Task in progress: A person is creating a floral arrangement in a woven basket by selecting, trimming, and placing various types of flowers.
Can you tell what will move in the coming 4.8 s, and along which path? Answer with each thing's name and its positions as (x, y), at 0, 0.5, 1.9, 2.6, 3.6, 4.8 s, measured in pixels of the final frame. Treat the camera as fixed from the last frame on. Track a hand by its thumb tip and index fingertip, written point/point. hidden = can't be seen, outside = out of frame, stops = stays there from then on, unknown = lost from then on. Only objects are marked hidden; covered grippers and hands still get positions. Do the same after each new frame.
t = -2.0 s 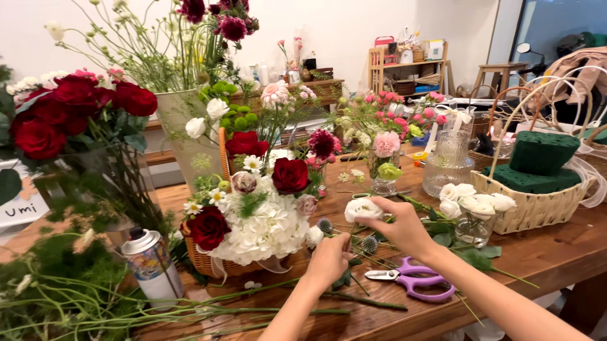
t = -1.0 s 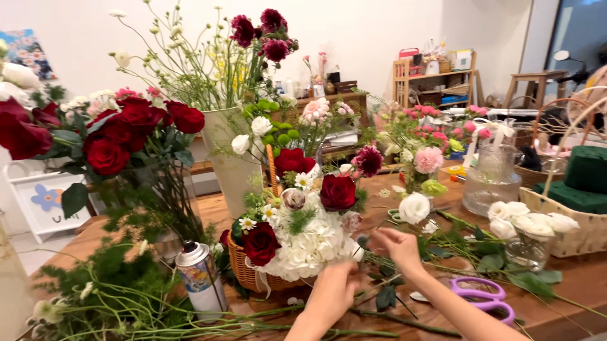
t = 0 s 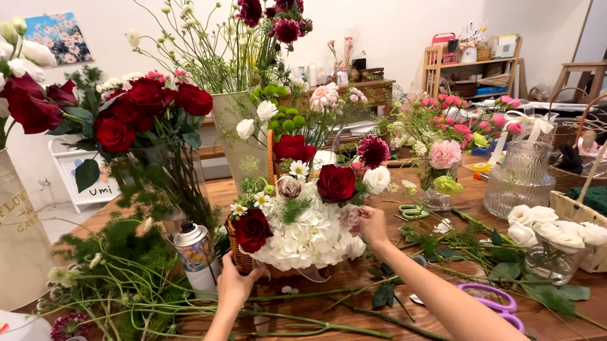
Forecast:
purple-handled scissors: (482, 303) (482, 303) (464, 292) (481, 266) (479, 282) (462, 263)
white lisianthus flower: (377, 179) (380, 174) (363, 225) hidden hidden (408, 211)
white lisianthus flower: (356, 247) (356, 247) (356, 247) (378, 201) (372, 201) (404, 184)
left hand: (263, 264)/(234, 252) (259, 263)/(236, 248) (396, 248)/(391, 252) (402, 228)/(402, 232) (392, 235)/(387, 234) (405, 233)/(417, 235)
right hand: (358, 221)/(349, 216) (360, 214)/(356, 216) (475, 309)/(451, 286) (458, 280)/(460, 259) (482, 294)/(472, 271) (444, 276)/(449, 264)

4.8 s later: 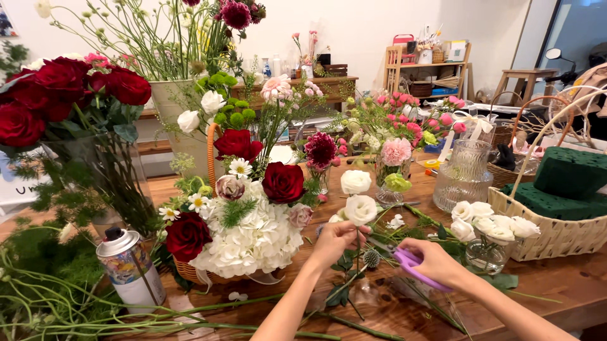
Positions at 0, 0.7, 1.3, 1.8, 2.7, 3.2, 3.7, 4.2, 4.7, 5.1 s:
purple-handled scissors: (408, 260) (415, 265) (411, 272) (399, 274) (402, 275) (396, 272) (398, 277) stops
white lisianthus flower: (360, 209) (362, 222) (352, 211) (348, 214) (344, 210) (360, 207) (344, 195) (306, 218) stops
white lisianthus flower: (356, 182) (360, 194) (346, 181) (345, 182) (355, 175) (384, 188) (409, 205) (373, 182) (322, 175) (320, 179)
left hand: (357, 231)/(369, 233) (356, 238)/(367, 237) (350, 234)/(351, 236) (353, 235)/(355, 238) (359, 231)/(357, 235) (364, 227)/(362, 232) (357, 227)/(357, 229) (330, 275)/(333, 259) (188, 332)/(193, 317) (165, 265)/(168, 254)
right hand: (393, 272)/(398, 260) (400, 278)/(406, 264) (392, 284)/(401, 273) (379, 283)/(389, 282) (383, 286)/(398, 280) (400, 280)/(392, 255) (370, 226)/(365, 226) (345, 221)/(343, 218) (310, 220)/(304, 221) (302, 222)/(310, 225)

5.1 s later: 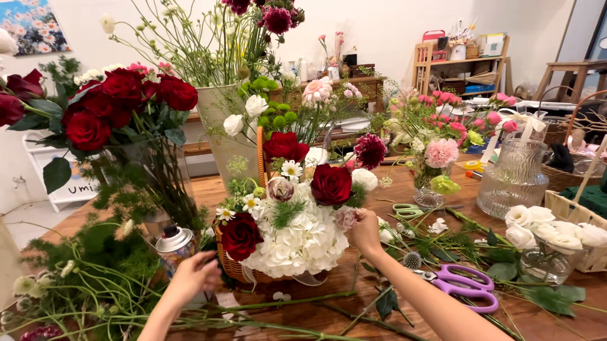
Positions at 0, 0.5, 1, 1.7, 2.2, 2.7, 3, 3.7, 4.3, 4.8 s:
white lisianthus flower: (381, 224) (381, 224) (381, 224) (387, 228) (401, 201) (387, 211) (388, 181) (385, 184) (368, 184) (367, 183)
white lisianthus flower: (364, 180) (368, 189) (416, 219) stops
left hand: (214, 263)/(216, 253) (229, 250)/(218, 238) (234, 256)/(221, 226) (215, 256)/(218, 228) stops
right hand: (345, 224)/(355, 227) (393, 237)/(390, 242) (372, 247)/(374, 247) (355, 256)/(356, 257) (348, 241)/(353, 241) (350, 237)/(354, 238) (349, 217)/(348, 213) (351, 219)/(351, 213) (346, 231)/(343, 221) (346, 231)/(344, 222)

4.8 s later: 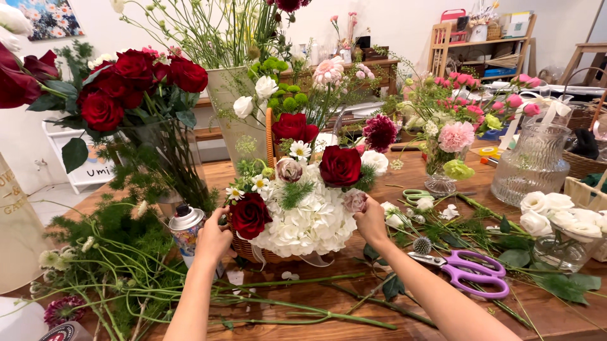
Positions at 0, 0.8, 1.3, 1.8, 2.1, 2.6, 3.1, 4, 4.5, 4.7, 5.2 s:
purple-handled scissors: (464, 270) (464, 270) (464, 270) (464, 270) (464, 270) (464, 270) (464, 270) (449, 265) (443, 250) (435, 252) (425, 253)
woven basket with flower arrangement: (298, 208) (298, 208) (298, 208) (288, 211) (273, 212) (267, 211) (273, 207) stops
white lisianthus flower: (375, 163) (372, 166) (368, 170) (362, 170) (346, 173) (336, 175) (369, 173) (370, 177) (369, 175) (375, 179) (378, 183)
left hand: (226, 234)/(232, 209) (227, 233)/(230, 209) (226, 236)/(230, 210) (229, 229)/(227, 209) (247, 227)/(245, 218) (243, 255)/(240, 249) (355, 244)/(349, 225) (378, 209)/(377, 210) (379, 209)/(377, 211) (384, 213)/(381, 215) (384, 215)/(381, 218)
right hand: (354, 215)/(352, 205) (352, 213)/(349, 201) (353, 216)/(353, 217) (350, 219)/(349, 220) (340, 215)/(343, 223) (334, 207)/(330, 206) (365, 222)/(362, 219) (468, 281)/(447, 252) (426, 265)/(424, 237) (421, 266)/(420, 240) (415, 266)/(412, 249)

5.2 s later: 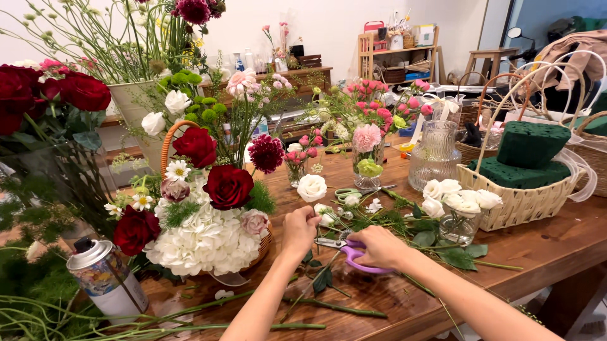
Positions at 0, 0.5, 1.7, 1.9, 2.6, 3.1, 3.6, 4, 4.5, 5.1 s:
woven basket with flower arrangement: (199, 227) (199, 227) (199, 227) (199, 227) (209, 226) (218, 227) (229, 221) stops
white lisianthus flower: (312, 188) (316, 189) (300, 182) (294, 188) (319, 185) (313, 181) (315, 172) (327, 175) (327, 174) (332, 169)
left hand: (321, 218)/(318, 221) (323, 222)/(321, 225) (170, 283)/(178, 280) (170, 274)/(172, 267) (170, 253)/(174, 234) (171, 255)/(175, 236) (162, 265)/(169, 240) (173, 265)/(173, 242) stops
right hand: (351, 263)/(348, 247) (335, 244)/(327, 234) (283, 213)/(274, 201) (279, 212)/(284, 222) (276, 207)/(272, 194) (277, 212)/(279, 209) (289, 208)/(299, 213) (294, 211)/(297, 202) (315, 197)/(303, 203) (288, 212)/(292, 199)

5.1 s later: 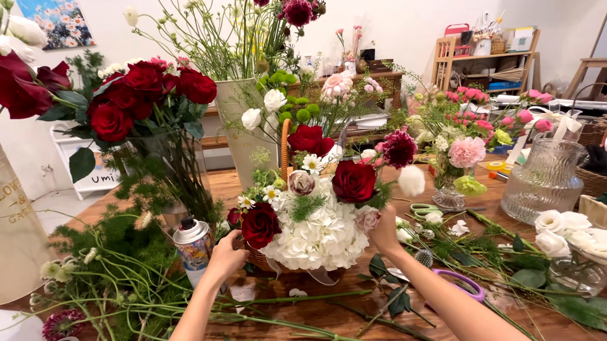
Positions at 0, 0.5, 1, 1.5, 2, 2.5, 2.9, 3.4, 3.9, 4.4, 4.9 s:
white lisianthus flower: (411, 181) (382, 168) (387, 174) (403, 178) (395, 182) (390, 180) (388, 182) (384, 184) (384, 184) (379, 184) (376, 184)
right hand: (357, 220)/(363, 208) (360, 216)/(369, 218) (363, 220)/(370, 219) (364, 214)/(376, 225) (360, 216)/(367, 223) (357, 218)/(360, 215) (362, 221)/(363, 214) (360, 222)/(358, 217) (361, 223)/(361, 211) (352, 218)/(352, 219) (371, 220)/(364, 226)

